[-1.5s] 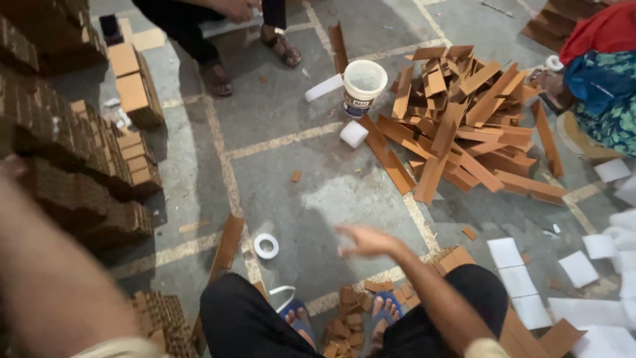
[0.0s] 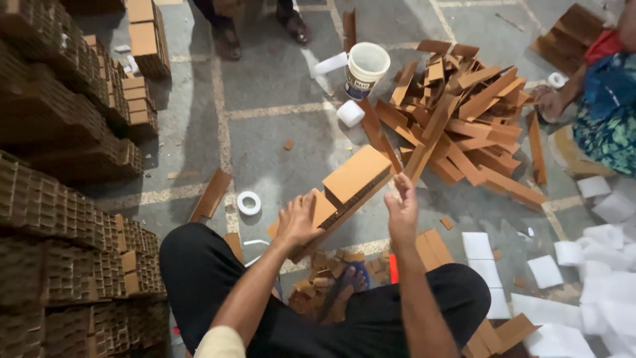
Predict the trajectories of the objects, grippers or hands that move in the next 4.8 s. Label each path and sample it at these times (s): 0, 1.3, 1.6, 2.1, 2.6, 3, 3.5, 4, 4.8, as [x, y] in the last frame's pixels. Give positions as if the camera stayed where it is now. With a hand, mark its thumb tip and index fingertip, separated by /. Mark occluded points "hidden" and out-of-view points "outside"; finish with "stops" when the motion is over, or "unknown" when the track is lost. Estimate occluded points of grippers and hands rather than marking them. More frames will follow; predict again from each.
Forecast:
notched honeycomb cardboard block: [338, 199] [328, 215] [328, 223] [321, 226] [322, 222] [321, 222] [316, 215] [319, 220] [317, 221]
left hand: [322, 232]/[311, 189] [295, 228]/[301, 208] [299, 240]/[303, 213] [310, 226]/[296, 205] [314, 224]/[303, 212] stops
right hand: [386, 198]/[397, 179] [354, 225]/[358, 206] [339, 244]/[339, 223] [341, 180]/[342, 174] [343, 131]/[350, 123] [336, 107]/[345, 96] [332, 122]/[338, 119] [307, 171]/[318, 166] [307, 165]/[303, 165]

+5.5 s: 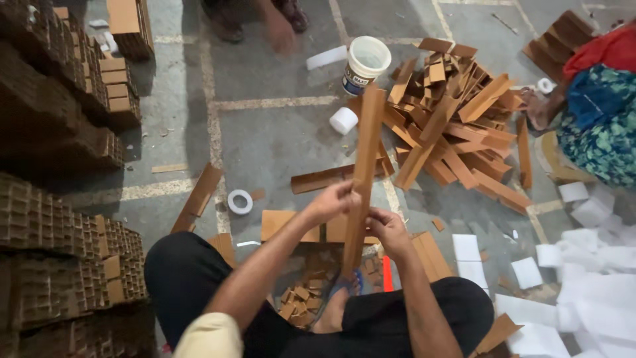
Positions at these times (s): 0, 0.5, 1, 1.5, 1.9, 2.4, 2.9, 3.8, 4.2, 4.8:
brown angled cardboard strip: [363, 184] [489, 233] [494, 176] [469, 165] [440, 164] [428, 173] [375, 179] [558, 167] outside hidden
left hand: [354, 197]/[360, 183] [344, 215]/[342, 194] [344, 219]/[341, 201] [347, 213]/[344, 210] [336, 198]/[333, 195] [324, 190]/[330, 177] [294, 164]/[293, 140] [351, 233]/[366, 210] [354, 233]/[364, 214] [359, 232]/[359, 223]
right hand: [368, 220]/[360, 213] [350, 237]/[348, 213] [332, 243]/[340, 213] [334, 235]/[334, 220] [324, 247]/[327, 227] [332, 253]/[328, 238] [333, 261]/[329, 234] [353, 229]/[360, 210] [360, 227]/[370, 216] [367, 224]/[369, 215]

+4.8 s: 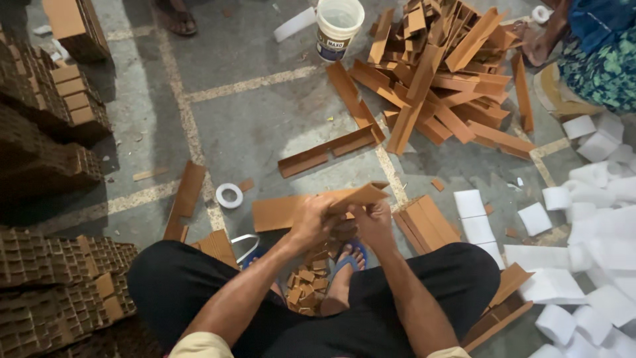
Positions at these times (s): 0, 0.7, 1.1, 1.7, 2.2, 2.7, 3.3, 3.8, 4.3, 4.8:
notched honeycomb cardboard block: [303, 210] [303, 210] [303, 210] [303, 210] [312, 197] [315, 199] [314, 199] [309, 204] [312, 210] [314, 203]
brown angled cardboard strip: [350, 202] [353, 202] [298, 186] [318, 142] [318, 180] [313, 186] [314, 190] [309, 195] [312, 200] [315, 199]
left hand: [340, 219]/[338, 209] [342, 222]/[346, 208] [294, 187]/[297, 168] [307, 195]/[301, 166] [281, 215]/[289, 201] [296, 228]/[298, 183] [292, 215]/[298, 186] [288, 210]/[296, 192] [268, 195]/[259, 188] [258, 193]/[254, 189]
right hand: [349, 208]/[350, 198] [368, 195]/[367, 176] [331, 214]/[313, 213] [351, 195]/[353, 173] [338, 189]/[337, 173] [333, 195]/[331, 177] [331, 222]/[322, 184] [326, 221]/[318, 189] [365, 186]/[375, 179] [370, 191]/[375, 186]

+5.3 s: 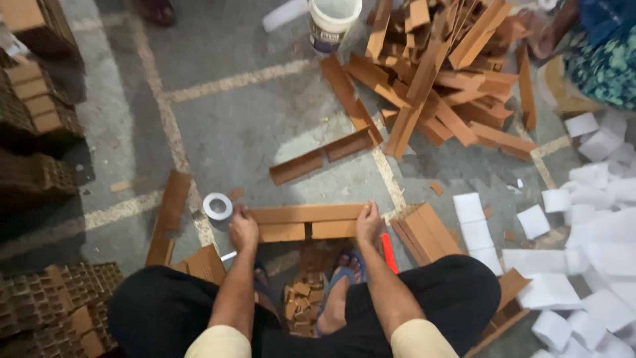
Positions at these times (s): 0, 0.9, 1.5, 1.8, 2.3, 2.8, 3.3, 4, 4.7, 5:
notched brown angled cardboard strip: [324, 156] [324, 156] [324, 156] [324, 156] [324, 156] [324, 156] [324, 156] [324, 156] [322, 150] [263, 143]
left hand: [245, 208]/[241, 204] [298, 243]/[302, 206] [301, 237]/[309, 208] [302, 240]/[307, 208] [296, 244]/[306, 217] [297, 241]/[309, 214] [294, 231]/[303, 212] [292, 189]/[286, 167] [292, 184]/[298, 180] [253, 186]/[254, 179]
right hand: [367, 203]/[371, 198] [325, 243]/[327, 198] [329, 239]/[325, 204] [307, 235]/[310, 210] [302, 197]/[309, 186] [341, 200]/[346, 191] [306, 211]/[311, 198] [311, 241]/[306, 211] stops

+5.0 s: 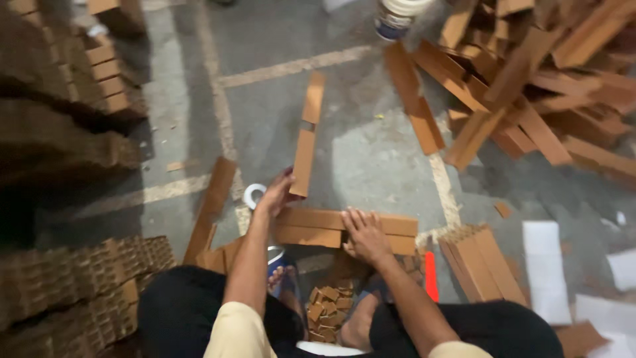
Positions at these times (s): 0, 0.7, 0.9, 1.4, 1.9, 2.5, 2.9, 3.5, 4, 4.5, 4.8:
notched honeycomb cardboard block: [343, 239] [336, 246] [337, 246] [339, 247] [342, 246] [346, 237] [342, 233] [349, 230] [346, 225] [347, 235] [352, 234]
brown angled cardboard strip: [343, 221] [336, 230] [336, 229] [339, 230] [342, 228] [347, 220] [344, 216] [351, 213] [346, 207] [348, 216] [353, 215]
notched brown angled cardboard strip: [308, 129] [212, 131] [224, 130] stops
left hand: [292, 178]/[295, 168] [241, 169]/[212, 167] [260, 170]/[242, 161] [326, 258]/[331, 216] [326, 242]/[331, 214] [325, 229]/[329, 207] [325, 233]/[332, 203] [329, 229]/[338, 205] [300, 201]/[279, 196] [289, 201]/[278, 201] [309, 209]/[291, 199]
right hand: [346, 245]/[345, 212] [338, 253]/[339, 220] [338, 252]/[339, 219] [340, 255]/[342, 218] [370, 257]/[371, 216] [323, 202]/[334, 186] [340, 201]/[351, 192] [424, 197]/[422, 202] [414, 199]/[414, 214] [414, 217]/[416, 213] [409, 215]/[426, 211]

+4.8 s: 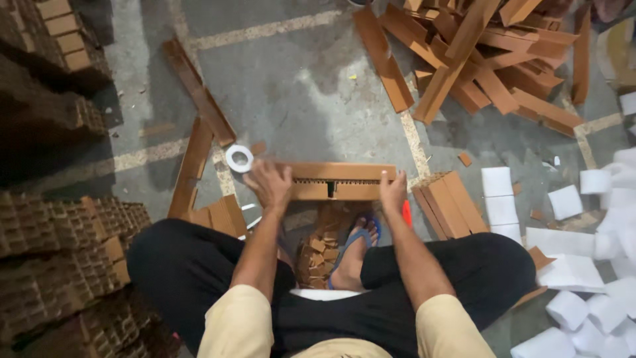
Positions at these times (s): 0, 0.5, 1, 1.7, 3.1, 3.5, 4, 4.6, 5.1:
left hand: [288, 168]/[270, 160] [328, 179]/[318, 169] [330, 171]/[321, 163] [296, 174]/[287, 169] [286, 173]/[281, 173] [286, 169]/[281, 168] [328, 168]/[323, 166] [303, 171]/[295, 161] [287, 162]/[282, 164]
right hand: [382, 169]/[397, 166] [333, 175]/[340, 167] [337, 167]/[344, 160] [369, 174]/[376, 168] [374, 174]/[381, 168] [378, 173]/[382, 169] [331, 167]/[337, 164] [348, 172]/[358, 157] [365, 165]/[369, 166]

